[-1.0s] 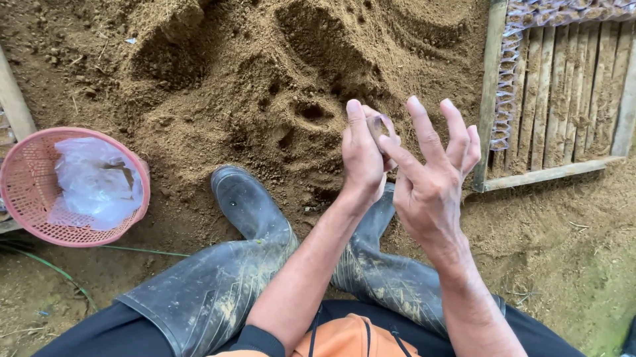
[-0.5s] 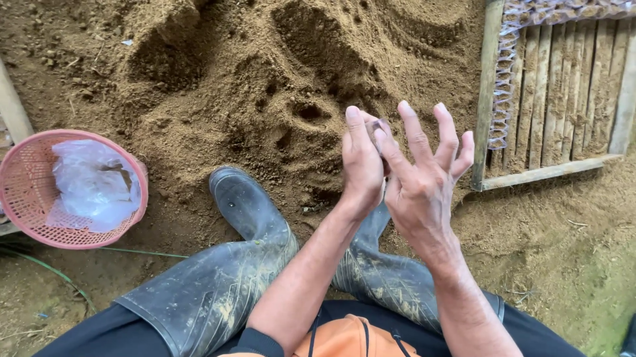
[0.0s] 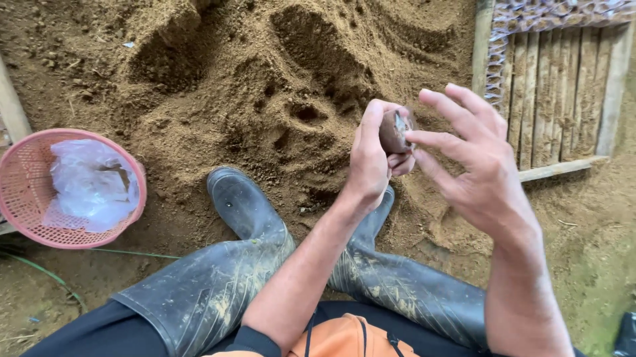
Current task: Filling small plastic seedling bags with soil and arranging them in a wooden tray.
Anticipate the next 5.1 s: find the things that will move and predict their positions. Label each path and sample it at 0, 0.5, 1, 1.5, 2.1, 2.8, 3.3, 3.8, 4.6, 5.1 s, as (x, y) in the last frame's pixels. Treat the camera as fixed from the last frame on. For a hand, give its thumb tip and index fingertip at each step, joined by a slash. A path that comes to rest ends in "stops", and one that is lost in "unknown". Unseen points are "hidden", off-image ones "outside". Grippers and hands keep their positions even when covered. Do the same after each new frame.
small soil-filled plastic seedling bag: (395, 132) (409, 132) (397, 137) (424, 165) (474, 177) (482, 163) (489, 154) stops
left hand: (384, 107)/(406, 122) (392, 106)/(415, 118) (345, 134)/(392, 103) (381, 160)/(399, 119) (405, 137)/(405, 143) (313, 130)/(297, 94) stops
right hand: (414, 154)/(407, 133) (429, 148)/(430, 141) (387, 170)/(429, 98) (413, 184)/(416, 158) (472, 181)/(466, 170) (483, 168)/(479, 159) (485, 159)/(499, 146) (483, 159)/(501, 142) (485, 163)/(514, 144) (484, 158)/(508, 139)

